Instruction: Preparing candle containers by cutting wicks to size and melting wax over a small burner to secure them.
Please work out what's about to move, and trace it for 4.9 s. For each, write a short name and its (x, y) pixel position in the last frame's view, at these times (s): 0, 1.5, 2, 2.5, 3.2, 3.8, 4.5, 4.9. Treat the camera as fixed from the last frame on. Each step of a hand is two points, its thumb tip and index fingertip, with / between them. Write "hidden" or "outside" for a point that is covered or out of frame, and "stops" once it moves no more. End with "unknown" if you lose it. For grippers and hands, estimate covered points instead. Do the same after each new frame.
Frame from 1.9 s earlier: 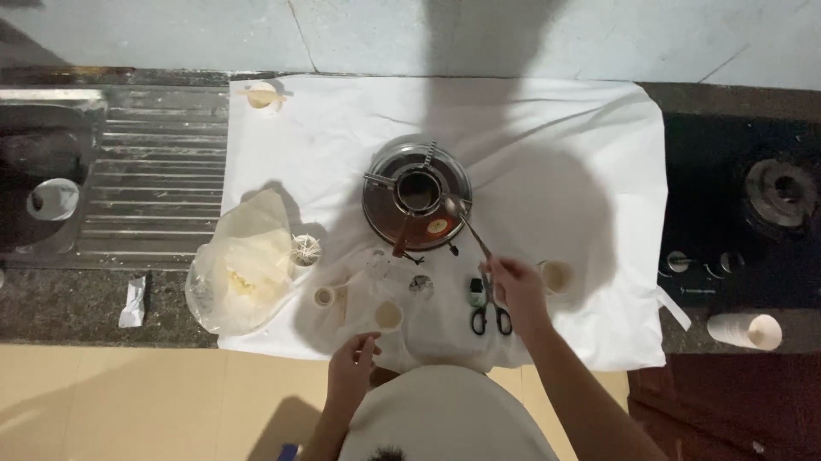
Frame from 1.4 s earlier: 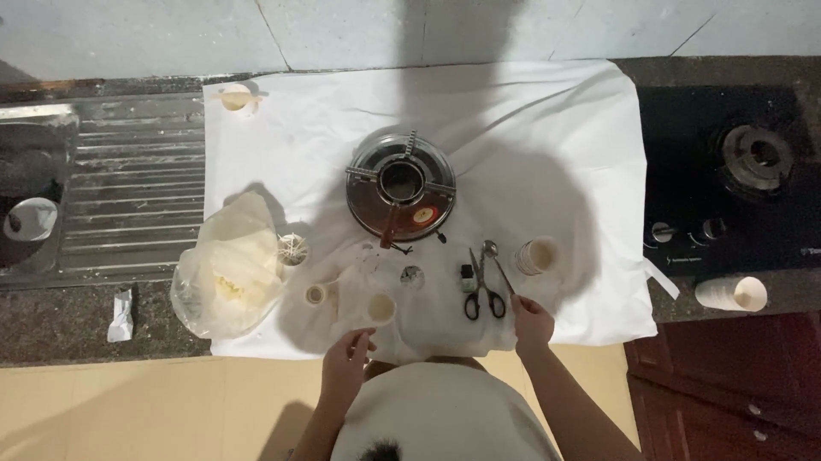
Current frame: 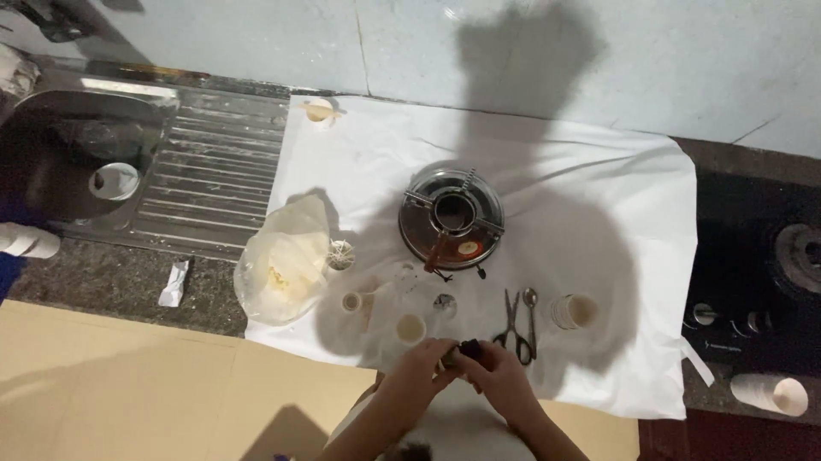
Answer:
small glass bottle with green label: (452, 357) (409, 341) (441, 313) (487, 245) (496, 196) (477, 212) (429, 337) (426, 340)
black bottle cap: (471, 348) (489, 317) stops
left hand: (456, 370)/(457, 346) (397, 331)/(414, 351) (432, 312)/(441, 314) (431, 311)/(457, 313) (280, 430)/(309, 418) (316, 430)/(325, 431) (438, 345)/(419, 353) (436, 350)/(433, 337)
right hand: (456, 354)/(470, 374) (483, 321)/(489, 310) (482, 311)/(483, 305) (490, 254)/(487, 248) (481, 190)/(489, 191) (466, 211)/(473, 203) (443, 323)/(423, 351) (487, 323)/(489, 312)

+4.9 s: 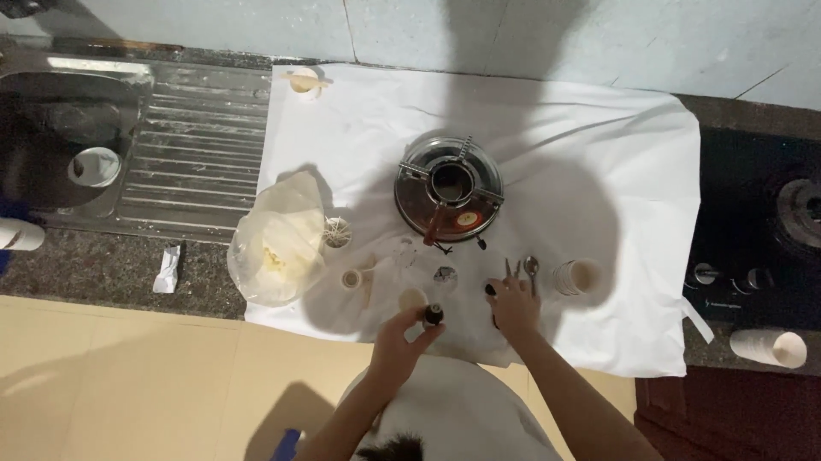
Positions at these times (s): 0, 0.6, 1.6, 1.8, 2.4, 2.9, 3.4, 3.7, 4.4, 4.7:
small glass bottle with green label: (431, 318) (432, 321) (444, 344) (445, 344) (447, 350) (455, 348) (471, 328) (495, 295) stops
black bottle cap: (490, 289) (458, 316) (464, 346) (466, 344) (463, 350) (472, 350) (474, 312) (494, 284) stops
left hand: (441, 327)/(438, 314) (435, 335)/(431, 312) (449, 352)/(450, 341) (455, 356)/(451, 341) (458, 360)/(449, 343) (469, 355)/(462, 345) (461, 331)/(464, 313) (434, 343)/(441, 343) (408, 306)/(408, 324) (421, 247)/(414, 245)
right hand: (490, 297)/(491, 285) (461, 327)/(459, 306) (472, 334)/(495, 380) (477, 333)/(473, 325) (466, 340)/(476, 361) (477, 331)/(488, 369) (473, 324)/(466, 334) (489, 295)/(499, 306) (529, 289)/(531, 320) (544, 321)/(548, 322)

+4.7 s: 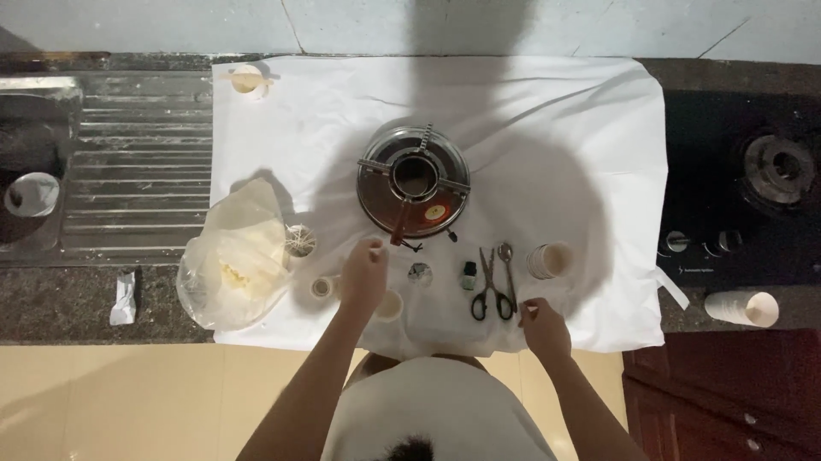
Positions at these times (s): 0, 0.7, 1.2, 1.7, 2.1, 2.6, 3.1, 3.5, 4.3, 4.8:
metal spoon: (509, 273) (509, 273) (509, 273) (509, 273) (509, 275) (448, 194) (431, 187) (430, 187) (469, 212) (511, 283)
left hand: (385, 249)/(380, 246) (399, 247)/(397, 260) (390, 244)/(387, 250) (374, 264)/(365, 264) (383, 238)/(383, 244) (387, 243)/(384, 252) (392, 247)/(391, 252) (391, 247)/(392, 252) (354, 294)/(366, 293) (348, 354)/(360, 351)
right hand: (520, 308)/(526, 307) (514, 320)/(520, 325) (520, 307)/(527, 308) (512, 299)/(522, 318) (513, 305)/(519, 308) (470, 222)/(473, 224) (442, 204)/(447, 203) (442, 194)/(446, 196) (485, 239)/(480, 242) (519, 313)/(519, 314)

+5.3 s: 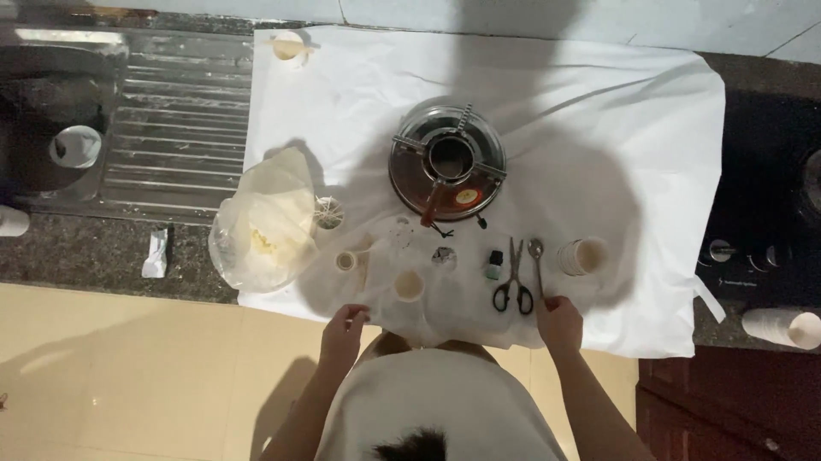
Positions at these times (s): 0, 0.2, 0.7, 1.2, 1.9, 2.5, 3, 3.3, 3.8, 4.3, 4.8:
roll of glue dots with white backing strip: (345, 261) (345, 261) (346, 258) (348, 328) (341, 371) (343, 368) (344, 368) (342, 370) (341, 369) (328, 354) (361, 312)
white candle wick with metal tab: hidden hidden hidden hidden hidden hidden hidden hidden hidden (330, 194) (460, 273)
left hand: (360, 316)/(368, 313) (358, 299)/(340, 282) (360, 262)/(348, 249) (353, 312)/(354, 308) (337, 365)/(336, 360) (340, 360)/(340, 354) (341, 361)/(341, 354) (339, 364)/(339, 358) (337, 363)/(337, 358) (326, 354)/(336, 340) (390, 311)/(399, 281)
right hand: (540, 299)/(546, 306) (545, 307)/(564, 305) (495, 326)/(503, 312) (368, 275)/(369, 277) (341, 205)/(350, 209) (333, 207)/(336, 205) (343, 207)/(344, 207) (332, 214)/(334, 207) (315, 212)/(326, 210) (332, 191)/(339, 203) (457, 278)/(510, 336)

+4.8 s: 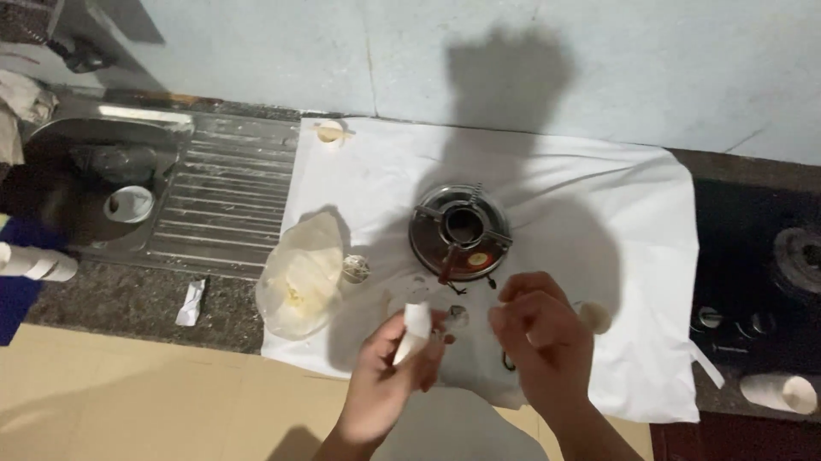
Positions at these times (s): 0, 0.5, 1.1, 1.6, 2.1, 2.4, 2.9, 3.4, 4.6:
roll of glue dots with white backing strip: (413, 343) (469, 355) (496, 396) (507, 392) (538, 388) (547, 390) (543, 381) (540, 386) (540, 363)
white candle wick with metal tab: (498, 307) (553, 359) (607, 353) (638, 318) (620, 454) (616, 453) (613, 444) (593, 439) (615, 414)
left hand: (436, 342)/(442, 319) (501, 354)/(503, 363) (536, 411)/(514, 357) (547, 376)/(547, 388) (534, 390)/(539, 386) (534, 391)/(543, 389) (523, 383)/(536, 380) (524, 393)/(535, 385) (522, 392)/(536, 365)
right hand: (495, 311)/(539, 356) (515, 366)/(516, 339) (564, 358)/(562, 373) (607, 324)/(609, 344) (608, 370)/(734, 392) (623, 374)/(665, 423) (610, 368)/(616, 350) (546, 359)/(582, 381) (534, 340)/(544, 357)

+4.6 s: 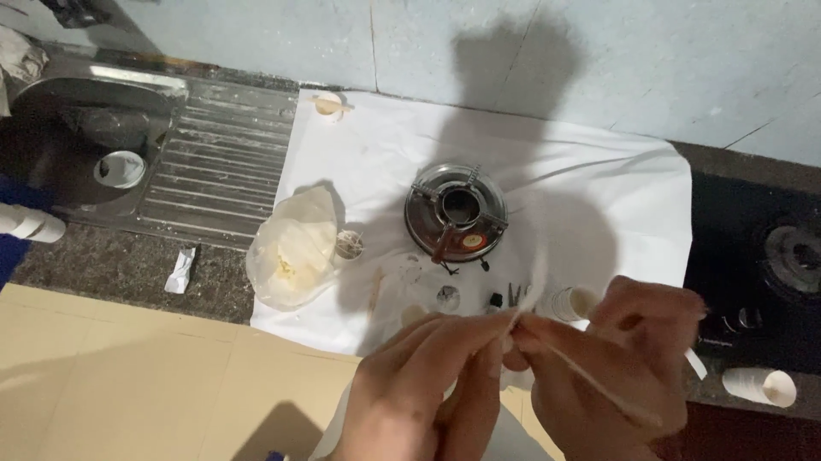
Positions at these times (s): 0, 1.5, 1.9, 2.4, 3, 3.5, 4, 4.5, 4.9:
roll of glue dots with white backing strip: (516, 318) (499, 305) (494, 290) (471, 297) (481, 291) (460, 305) (449, 312) (434, 324) (437, 321)
white candle wick with metal tab: (588, 376) (581, 332) (559, 357) (557, 324) (520, 354) (480, 374) (492, 347) (481, 331) (472, 351)
left hand: (495, 345)/(512, 320) (486, 325)/(491, 313) (476, 338)/(487, 307) (474, 320)/(476, 307) (467, 317)/(473, 306) (448, 317)/(449, 334) (446, 328)/(430, 354) (427, 325)/(419, 353) (432, 328)/(437, 355)
right hand: (514, 304)/(522, 319) (513, 309)/(527, 287) (491, 309)/(504, 295) (502, 304)/(497, 294) (492, 305)/(494, 297) (471, 326)/(467, 311) (466, 305)/(475, 315) (461, 315)/(459, 317) (449, 323)/(449, 321)

